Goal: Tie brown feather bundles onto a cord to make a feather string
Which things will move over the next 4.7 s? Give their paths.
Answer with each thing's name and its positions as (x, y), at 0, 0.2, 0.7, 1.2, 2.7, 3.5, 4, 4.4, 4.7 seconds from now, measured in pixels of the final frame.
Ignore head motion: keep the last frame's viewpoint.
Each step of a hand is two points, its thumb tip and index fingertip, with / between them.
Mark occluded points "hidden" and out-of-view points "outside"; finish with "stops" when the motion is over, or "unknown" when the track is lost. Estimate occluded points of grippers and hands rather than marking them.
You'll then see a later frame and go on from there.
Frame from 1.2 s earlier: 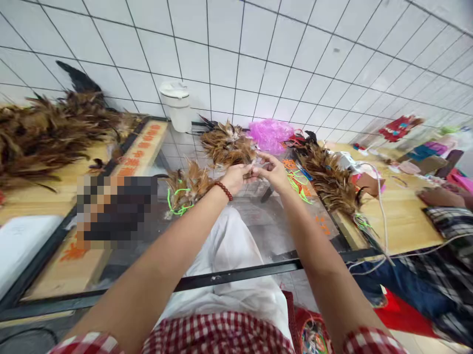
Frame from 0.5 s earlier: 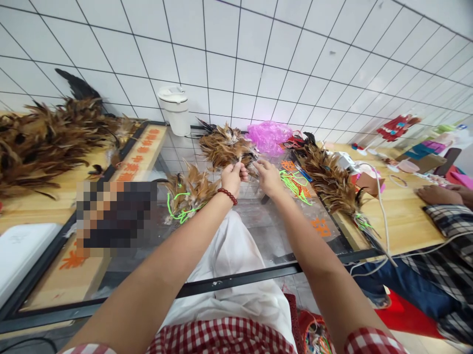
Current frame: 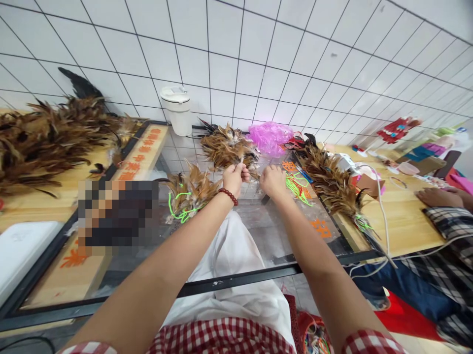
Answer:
left hand: (242, 163)/(244, 167) (243, 163)/(245, 167) (245, 162)/(246, 167) (249, 164)/(249, 168) (247, 162)/(248, 166) (255, 167)/(254, 172) (240, 159)/(240, 164) (250, 164)/(251, 168) (254, 165)/(254, 170)
right hand: (263, 174)/(263, 174) (264, 171)/(261, 165) (261, 171)/(258, 169) (256, 165)/(253, 169) (262, 173)/(264, 175) (258, 168)/(256, 168) (256, 181)/(258, 182) (259, 167)/(262, 169) (256, 168)/(256, 171)

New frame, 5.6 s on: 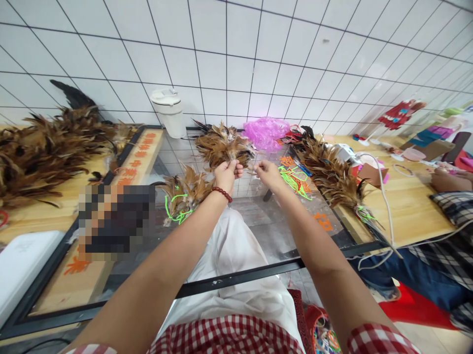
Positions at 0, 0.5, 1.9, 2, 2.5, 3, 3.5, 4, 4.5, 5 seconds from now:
small brown feather bundle: (233, 153) (243, 158) (243, 159) (244, 159) (250, 160) (253, 159) (243, 157) (239, 156) (234, 151) (240, 155)
left hand: (237, 159)/(239, 163) (254, 168)/(252, 174) (253, 167)/(255, 170) (254, 167)/(256, 170) (259, 171)/(257, 176) (259, 172)/(260, 177) (251, 166)/(252, 168) (251, 166)/(250, 171) (241, 160)/(242, 164) (247, 163)/(247, 171)
right hand: (254, 168)/(253, 171) (251, 167)/(251, 168) (252, 163)/(254, 168) (251, 163)/(253, 167) (259, 169)/(257, 175) (252, 164)/(253, 170) (248, 173)/(252, 150) (259, 169)/(256, 169) (251, 155)/(251, 161) (248, 162)/(247, 166)

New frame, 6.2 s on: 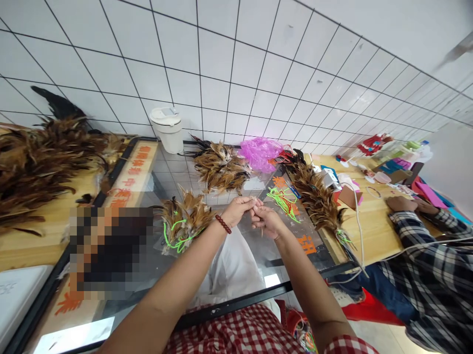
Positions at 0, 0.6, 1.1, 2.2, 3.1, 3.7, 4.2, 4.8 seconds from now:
small brown feather bundle: (251, 203) (242, 194) (243, 196) (248, 200) (247, 199) (252, 201) (256, 204) (248, 198)
left hand: (258, 203)/(257, 208) (249, 192)/(248, 196) (249, 192)/(249, 196) (254, 196)/(253, 202) (253, 194)/(253, 196) (258, 200)/(255, 207) (261, 202)/(258, 210) (254, 194)/(251, 202)
right hand: (252, 207)/(253, 216) (280, 193)/(278, 193) (295, 187)/(295, 188) (295, 194)/(289, 192) (253, 203)/(251, 202) (258, 201)/(254, 196) (257, 200)/(257, 204) (287, 206)/(281, 203)

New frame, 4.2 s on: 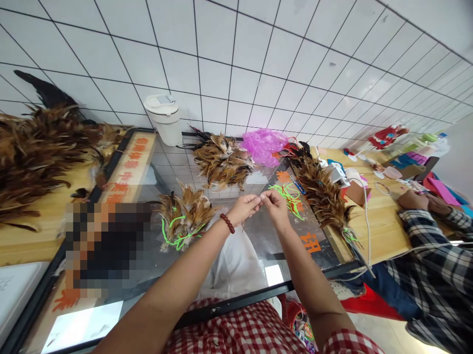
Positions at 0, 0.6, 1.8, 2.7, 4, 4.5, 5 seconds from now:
small brown feather bundle: (259, 200) (250, 194) (254, 194) (236, 178) (254, 194) (253, 195) (250, 194)
short red cord: (282, 204) (282, 204) hidden (248, 188) hidden hidden (258, 196)
left hand: (264, 198)/(260, 206) (257, 190)/(254, 198) (260, 195)/(261, 197) (242, 184)/(241, 187) (259, 193)/(256, 201) (258, 192)/(254, 201) (255, 191)/(252, 199)
right hand: (260, 196)/(259, 200) (291, 202)/(285, 199) (287, 195)/(285, 196) (312, 244)/(309, 251) (258, 191)/(253, 191) (261, 196)/(254, 183) (268, 195)/(263, 196)

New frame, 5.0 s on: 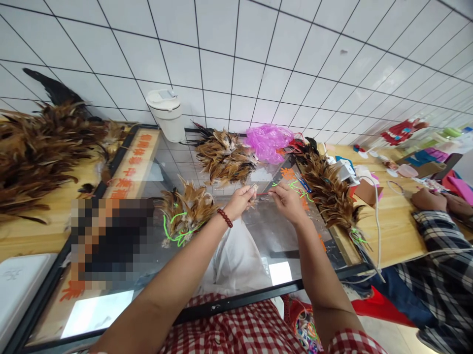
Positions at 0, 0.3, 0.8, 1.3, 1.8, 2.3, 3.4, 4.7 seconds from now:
small brown feather bundle: (252, 192) (258, 202) (260, 197) (261, 196) (243, 175) (240, 173) (240, 173) (236, 172)
short red cord: (261, 194) (263, 201) (265, 195) (264, 194) (252, 181) hidden (251, 176) (243, 175)
left hand: (257, 188)/(254, 197) (265, 204)/(260, 211) (265, 196)/(259, 203) (266, 196)/(260, 203) (254, 183)/(250, 192) (250, 187)/(250, 194) (250, 183)/(250, 184) (242, 176)/(244, 183)
right hand: (270, 193)/(266, 193) (267, 197)/(260, 199) (269, 197)/(264, 188) (267, 193)/(264, 191) (250, 181)/(249, 187) (248, 181)/(249, 184) (253, 174)/(255, 177) (242, 176)/(245, 177)

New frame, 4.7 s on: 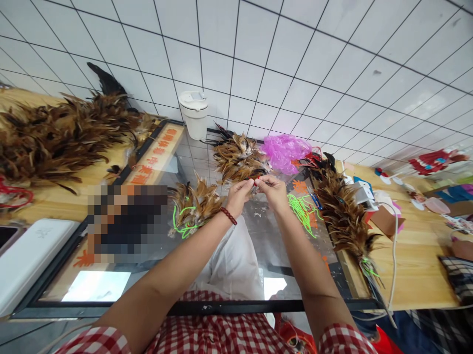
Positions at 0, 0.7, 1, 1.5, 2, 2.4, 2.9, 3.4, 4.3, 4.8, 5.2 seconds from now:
left hand: (255, 180)/(255, 188) (257, 182)/(256, 182) (252, 178)/(250, 181) (257, 184)/(257, 187) (263, 191)/(261, 194) (260, 187)/(258, 189) (261, 190)/(256, 188) (259, 187)/(255, 184) (254, 184)/(252, 183) stops
right hand: (254, 181)/(257, 182) (262, 183)/(258, 184) (255, 192)/(248, 191) (257, 184)/(260, 186) (263, 182)/(262, 187) (262, 187)/(262, 191) (261, 192)/(254, 186) (257, 190)/(251, 188) (257, 185)/(253, 181) (259, 184)/(258, 188) (267, 184)/(264, 185)

